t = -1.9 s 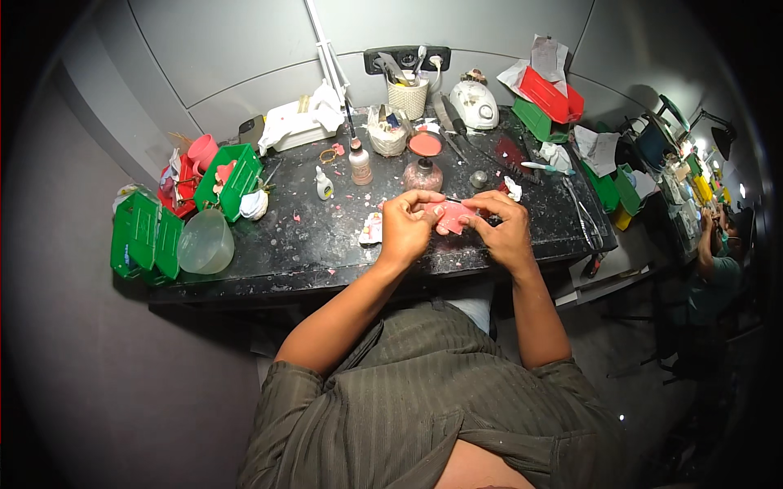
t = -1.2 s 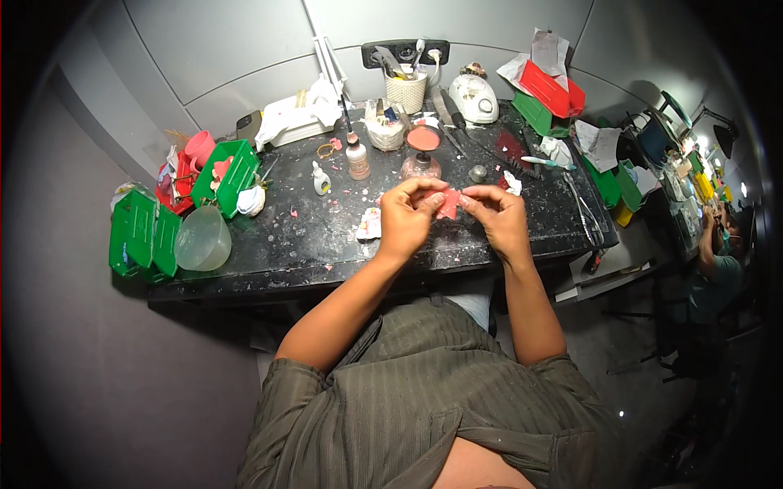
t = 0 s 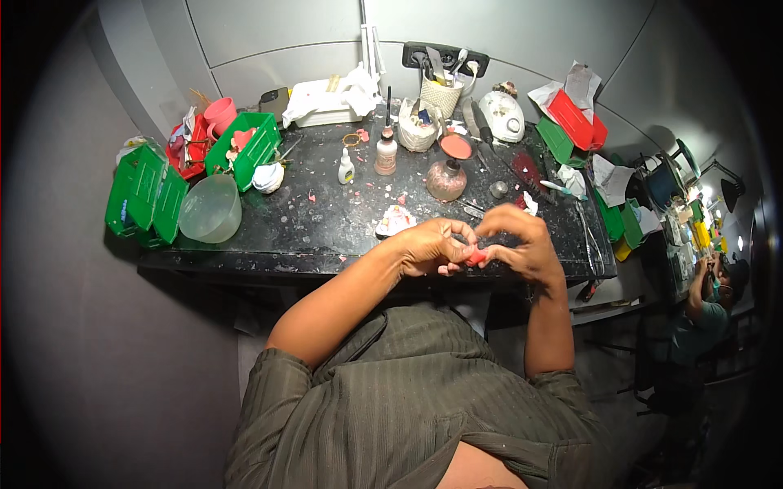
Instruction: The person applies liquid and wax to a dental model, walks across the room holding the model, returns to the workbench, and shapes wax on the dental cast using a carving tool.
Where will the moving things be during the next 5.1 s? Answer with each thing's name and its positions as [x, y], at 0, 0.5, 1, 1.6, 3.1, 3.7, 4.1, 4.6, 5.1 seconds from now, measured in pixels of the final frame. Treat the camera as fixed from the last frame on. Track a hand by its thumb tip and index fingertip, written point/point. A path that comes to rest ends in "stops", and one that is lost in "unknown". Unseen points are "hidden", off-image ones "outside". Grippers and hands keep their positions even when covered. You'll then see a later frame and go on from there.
pink wax sheet: [476, 257] [478, 151] [458, 145] stops
small pink wax scrap: [362, 134] [362, 134] [362, 134] [362, 134] [360, 137] [358, 134] [344, 123] [453, 134] hidden
left hand: [477, 250]/[474, 243] [438, 181]/[430, 178] [373, 178]/[366, 171] [301, 197]/[299, 188] [360, 136]/[357, 129] [353, 136]/[352, 132] [349, 128]/[350, 123] [445, 131]/[450, 125] [380, 230]/[381, 190]
right hand: [483, 250]/[480, 237] [484, 152]/[483, 148] [473, 130]/[478, 126] [407, 198]/[410, 196] [556, 228]/[556, 221] [556, 236]/[558, 229] [551, 237]/[551, 230] [543, 238]/[544, 232] [535, 268]/[534, 259]

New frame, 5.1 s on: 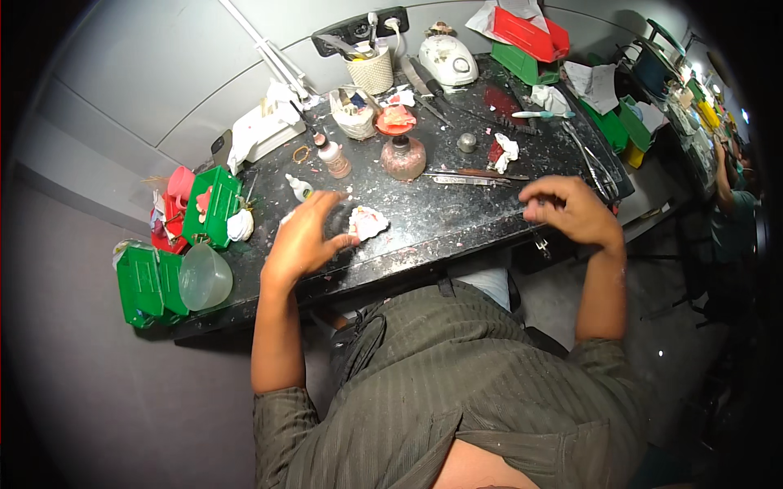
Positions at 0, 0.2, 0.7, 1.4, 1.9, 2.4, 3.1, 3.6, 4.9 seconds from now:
white dental cast with pink wax: [367, 222] [367, 222] [379, 212] [310, 227] [243, 276] [235, 305] [252, 306] [284, 260] [315, 224]
metal air blow gun: [542, 247] [542, 247] [545, 242] [611, 268] [549, 231] [448, 232] [553, 224] [557, 224] [592, 259]
small white glue bottle: [300, 187] [300, 187] [300, 187] [300, 187] [300, 187] [300, 187] [300, 187] [300, 187] [261, 152]
left hand: [354, 235]/[342, 196] [362, 244]/[353, 202] [384, 225]/[370, 196] [321, 230]/[298, 222] [254, 274]/[237, 271] [243, 302]/[228, 299] [259, 302]/[246, 298] [292, 261]/[274, 251] [270, 157]/[269, 146]
right hand: [532, 219]/[530, 208] [544, 281]/[560, 278] [532, 245]/[541, 251] [590, 262]/[589, 266] [520, 235]/[528, 240] [430, 247]/[444, 242] [526, 239]/[533, 241] [529, 234]/[537, 239] [576, 273]/[576, 264]

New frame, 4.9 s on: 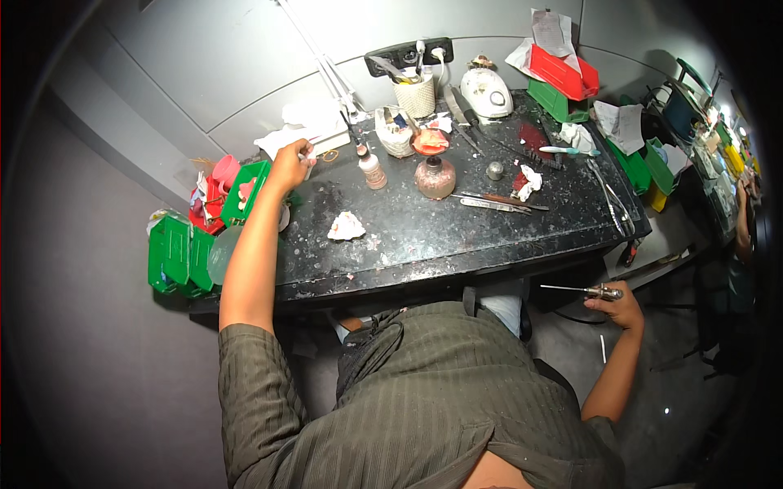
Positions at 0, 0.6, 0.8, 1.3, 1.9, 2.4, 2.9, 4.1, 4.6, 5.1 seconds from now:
metal air blow gun: [603, 292] [603, 278] [603, 266] [627, 299] [633, 218] [617, 201] [614, 195] [567, 197] [616, 261] [595, 263]
small white glue bottle: [305, 155] [363, 125] hidden hidden hidden [370, 130] stops
bunch of wax carving tools: [495, 202] [495, 202] [495, 202] [495, 202] [511, 204] [505, 217] [502, 221] [519, 219] [504, 188] [487, 194]
left hand: [312, 163]/[312, 152] [364, 129]/[363, 123] [362, 133]/[362, 121] [295, 150]/[299, 141] [491, 205]/[497, 194] [490, 212]/[491, 212] [488, 223]/[489, 219] [501, 241]/[503, 224] [488, 204]/[486, 201] [476, 226]/[471, 218]
right hand: [587, 306]/[589, 298] [585, 280]/[587, 280] [586, 262]/[589, 266] [612, 297]/[612, 294] [618, 223]/[619, 229] [600, 207]/[603, 214] [595, 200]/[597, 207] [548, 223]/[549, 219] [595, 266]/[601, 271] [587, 260]/[590, 267]

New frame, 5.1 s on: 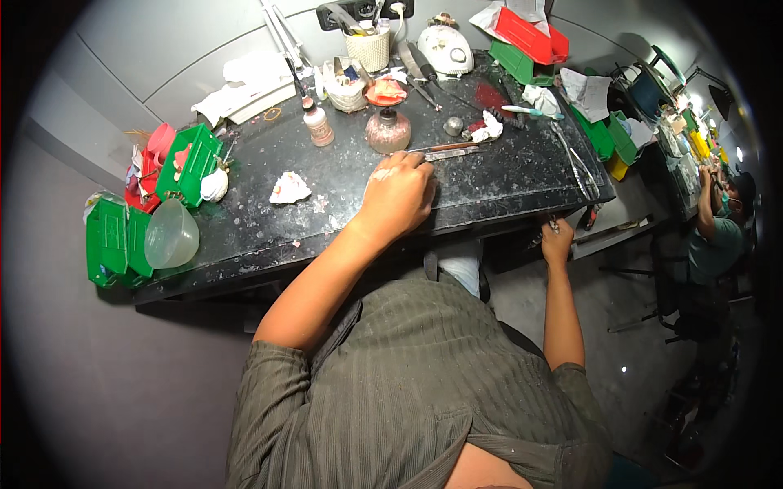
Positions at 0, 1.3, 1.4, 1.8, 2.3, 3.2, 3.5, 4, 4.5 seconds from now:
white paper tissue: [214, 104] [226, 99] [218, 103] [260, 97] [424, 245] [543, 401] [539, 403] [548, 419] [573, 412]
left hand: [431, 185]/[426, 176] [211, 103]/[213, 92] [205, 98]/[206, 91] [222, 134]/[221, 126] [313, 194]/[309, 161] [286, 156]/[277, 131] [292, 155]/[283, 128] [299, 156]/[293, 129] [299, 181]/[294, 165]
right hand: [545, 223]/[548, 230] [490, 252]/[481, 206] [495, 254]/[487, 213] [405, 226]/[399, 172] [449, 242]/[467, 237] [604, 414]/[479, 403] [534, 403]/[477, 396] [613, 430]/[557, 417] [542, 442]/[548, 429]

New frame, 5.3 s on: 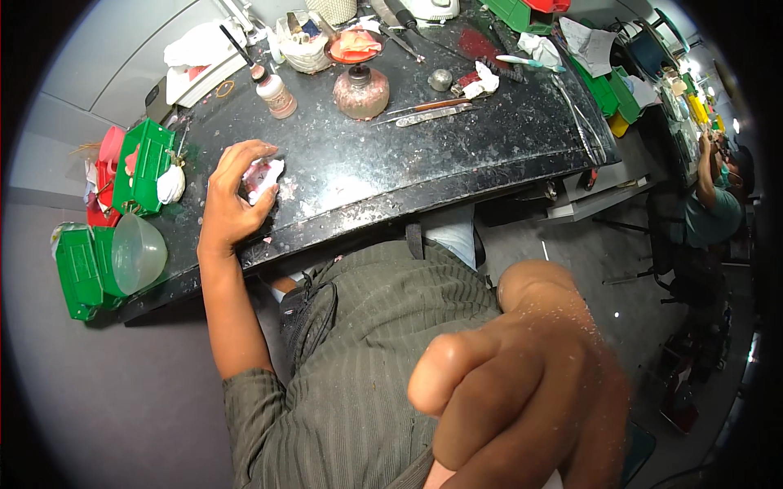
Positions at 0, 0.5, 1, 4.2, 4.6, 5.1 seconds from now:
white dental cast with pink wax: [262, 177] [266, 174] [274, 175] stops
white paper tissue: [553, 482] [530, 488] outside outside outside outside
left hand: [267, 190]/[270, 153] [272, 185]/[273, 150] [278, 186]/[277, 152] stops
right hand: outside outside outside/[482, 486] outside outside outside

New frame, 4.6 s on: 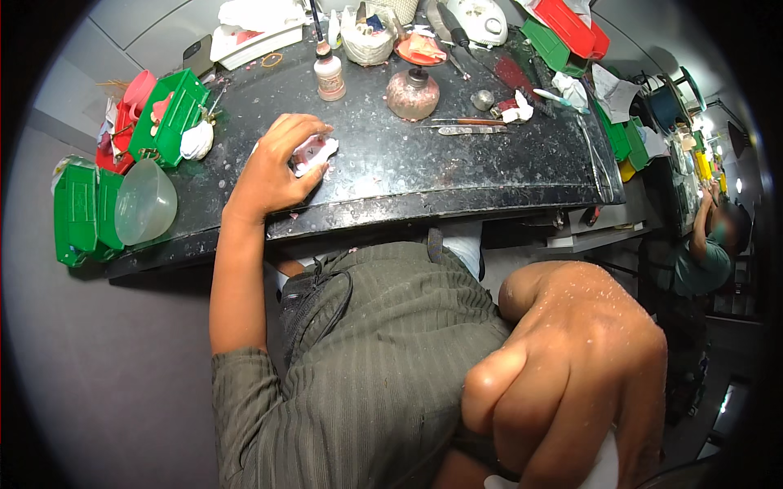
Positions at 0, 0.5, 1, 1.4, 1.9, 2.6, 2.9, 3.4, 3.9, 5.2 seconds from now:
white paper tissue: [602, 466] [596, 469] [579, 480] outside [594, 468] [585, 483] [598, 470] [596, 466] [591, 474] [352, 247]
right hand: outside outside outside outside outside outside outside [589, 487]/outside outside [382, 247]/[346, 247]

